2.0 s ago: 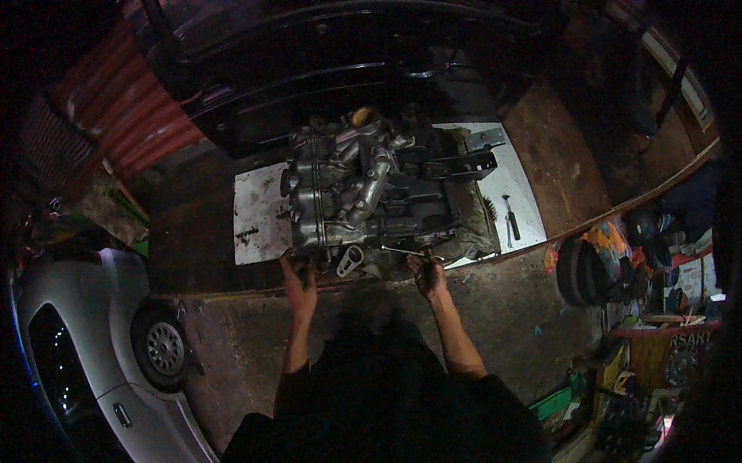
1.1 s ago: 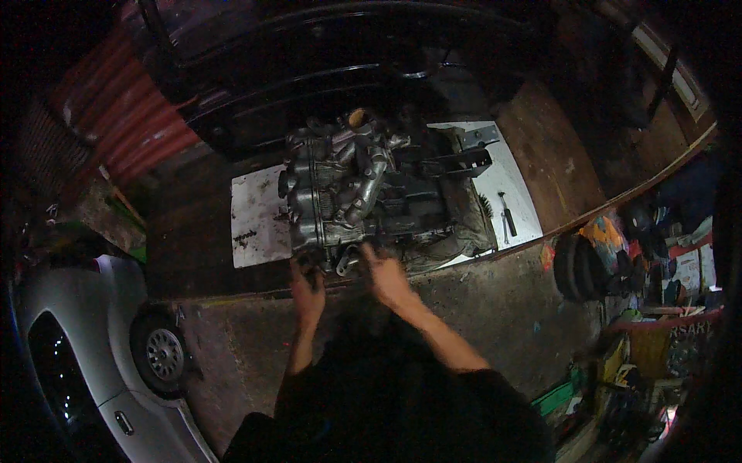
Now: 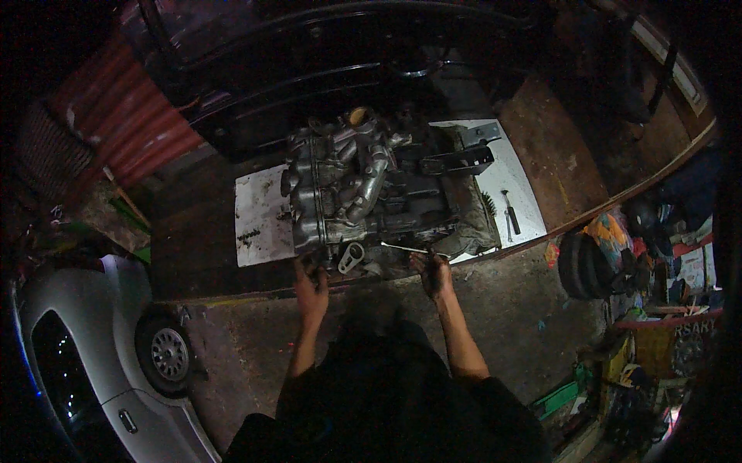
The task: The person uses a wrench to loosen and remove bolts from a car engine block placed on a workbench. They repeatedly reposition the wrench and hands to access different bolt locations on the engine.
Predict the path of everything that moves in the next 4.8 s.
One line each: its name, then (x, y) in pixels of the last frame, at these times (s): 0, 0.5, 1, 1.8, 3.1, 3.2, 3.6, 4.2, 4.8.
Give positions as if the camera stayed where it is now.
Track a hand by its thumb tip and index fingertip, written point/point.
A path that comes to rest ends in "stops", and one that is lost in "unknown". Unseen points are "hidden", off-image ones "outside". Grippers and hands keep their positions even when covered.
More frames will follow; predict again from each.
silver metal wrench: (415, 250) (416, 249) (417, 244) (414, 250) (432, 258) (421, 252) (417, 248) (412, 250) (411, 250)
left hand: (320, 270)/(307, 255) (320, 272)/(305, 256) (320, 271)/(310, 256) (319, 269)/(308, 252) (320, 271)/(307, 254) (321, 270)/(307, 253) (343, 259)/(332, 236) (350, 260)/(338, 234) (349, 260)/(339, 235)

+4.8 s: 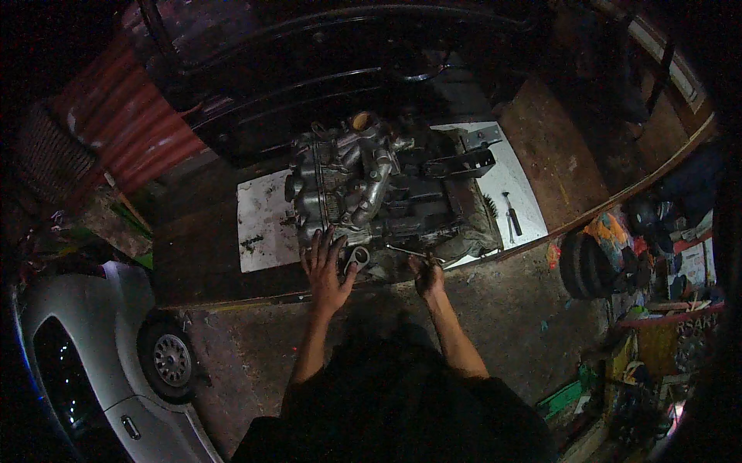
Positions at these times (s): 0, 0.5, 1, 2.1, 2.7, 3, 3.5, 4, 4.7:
silver metal wrench: (416, 253) (422, 259) (429, 265) (424, 253) (420, 249) (419, 257) (421, 252) (421, 254) (384, 265)
right hand: (431, 256)/(426, 251) (385, 273)/(382, 250) (446, 268)/(438, 267) (439, 249)/(428, 250) (425, 250)/(426, 248) (422, 255)/(425, 249) (425, 249)/(428, 243) (426, 253)/(424, 248) (388, 265)/(389, 260)

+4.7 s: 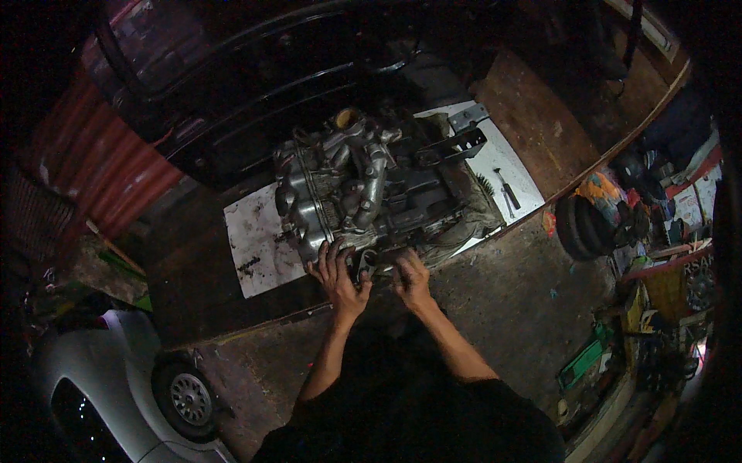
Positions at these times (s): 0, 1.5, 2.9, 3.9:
silver metal wrench: (392, 264) (424, 241) (428, 243) (426, 250)
right hand: (395, 264)/(396, 258) (428, 245)/(430, 237) (437, 241)/(435, 232) (440, 252)/(434, 246)

